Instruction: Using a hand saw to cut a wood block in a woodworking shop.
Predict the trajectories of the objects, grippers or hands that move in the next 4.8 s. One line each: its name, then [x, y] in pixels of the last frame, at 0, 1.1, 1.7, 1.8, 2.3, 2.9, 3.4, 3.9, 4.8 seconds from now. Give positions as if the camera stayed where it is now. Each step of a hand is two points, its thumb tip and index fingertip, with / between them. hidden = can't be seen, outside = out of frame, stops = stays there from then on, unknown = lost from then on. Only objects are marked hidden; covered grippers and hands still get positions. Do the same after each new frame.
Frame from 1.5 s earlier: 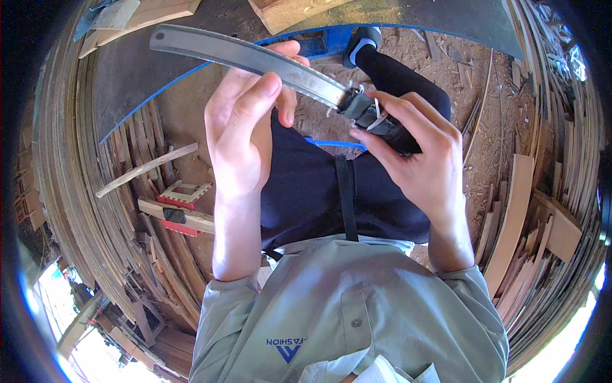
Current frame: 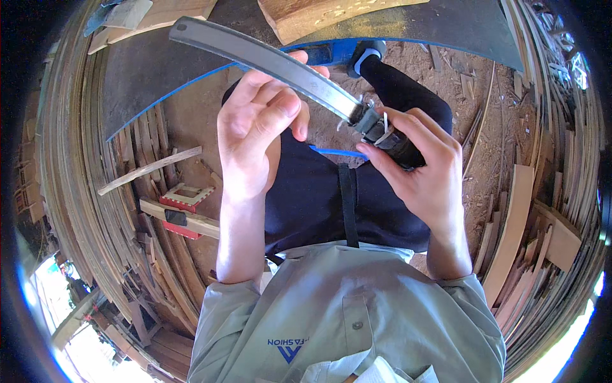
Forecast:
hand saw with black wrapped handle: [311, 83] [336, 82] [330, 81] [328, 80] [342, 73] [350, 73] [350, 63] [349, 59] outside
yellowish notched wood block: [330, 13] [330, 13] [330, 13] [330, 13] [330, 13] [330, 13] [330, 13] [330, 13] outside
left hand: [283, 100]/[293, 63] [307, 85]/[309, 69] [304, 78]/[307, 67] [303, 74]/[307, 65] [288, 67]/[303, 49] [312, 64]/[324, 64] [321, 46]/[326, 46] [318, 35]/[322, 30] outside
right hand: [364, 149]/[378, 113] [368, 143]/[332, 163] [357, 142]/[330, 163] [356, 142]/[328, 163] [363, 136]/[331, 157] [373, 137]/[340, 154] [383, 134]/[350, 150] [383, 129]/[348, 147] [396, 38]/[413, 42]

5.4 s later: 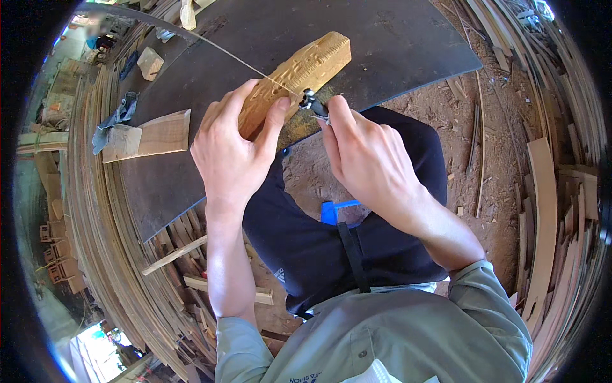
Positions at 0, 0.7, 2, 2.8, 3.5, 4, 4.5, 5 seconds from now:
hand saw with black wrapped handle: [260, 74] [256, 75] [320, 101] [282, 76] [288, 77] [326, 97] [322, 83] [291, 71]
yellowish notched wood block: [290, 81] [291, 83] [298, 76] [294, 84] [296, 83] [293, 89] [300, 81] [303, 77]
right hand: [324, 127]/[341, 126] [324, 127]/[335, 119] [364, 156]/[375, 148] [322, 118]/[339, 113] [318, 124]/[335, 121] [355, 161]/[366, 155] [360, 141]/[369, 130] [329, 125]/[346, 123]

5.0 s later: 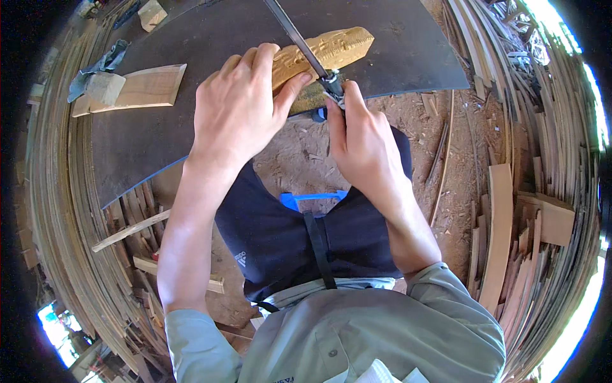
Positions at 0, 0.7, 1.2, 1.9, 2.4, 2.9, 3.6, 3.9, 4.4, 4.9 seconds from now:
hand saw with black wrapped handle: [304, 48] [347, 73] [299, 48] [327, 47] [283, 47] [294, 57] [302, 50] [296, 42] [297, 44] [293, 41]
right hand: [327, 107]/[344, 108] [363, 141]/[371, 140] [325, 108]/[340, 106] [327, 118]/[344, 102] [316, 112]/[333, 113] [323, 121]/[339, 122] [322, 109]/[334, 109] [314, 97]/[329, 104] [316, 98]/[323, 92] [313, 94]/[328, 98]

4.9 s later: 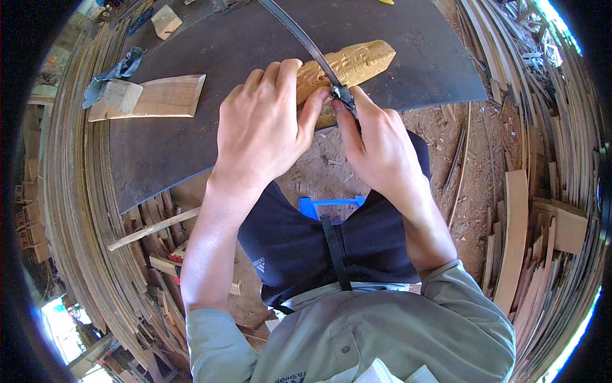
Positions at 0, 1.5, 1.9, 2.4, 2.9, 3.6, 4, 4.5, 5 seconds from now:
hand saw with black wrapped handle: [317, 55] [321, 56] [322, 57] [305, 57] [303, 60] [299, 54] [299, 61] [411, 180] [322, 50]
left hand: [320, 90]/[292, 73] [325, 85]/[294, 77] [322, 87]/[294, 73] [312, 88]/[294, 63] [301, 91]/[288, 63] [303, 90]/[291, 64] [306, 89]/[290, 66] [315, 82]/[287, 61] [322, 82]/[290, 70]
right hand: [337, 109]/[352, 113] [344, 114]/[357, 116] [340, 112]/[352, 101] [334, 117]/[353, 122] [334, 123]/[353, 122] [331, 117]/[349, 118] [331, 119]/[349, 120] [401, 214]/[406, 207] [342, 108]/[355, 116]

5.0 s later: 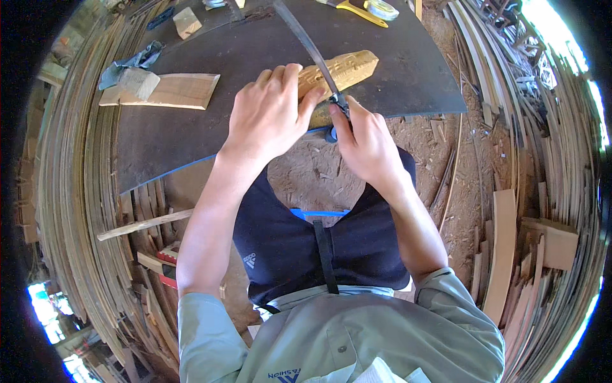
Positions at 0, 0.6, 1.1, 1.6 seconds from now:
hand saw with black wrapped handle: [319, 62] [320, 67] [351, 100] [439, 175]
yellowish notched wood block: [330, 76] [329, 75] [332, 72] [340, 69]
left hand: [317, 89]/[291, 77] [316, 91]/[293, 81] [322, 83]/[297, 70] [342, 77]/[313, 60]
right hand: [332, 111]/[343, 119] [334, 111]/[345, 119] [358, 149]/[364, 155] [427, 203]/[424, 216]

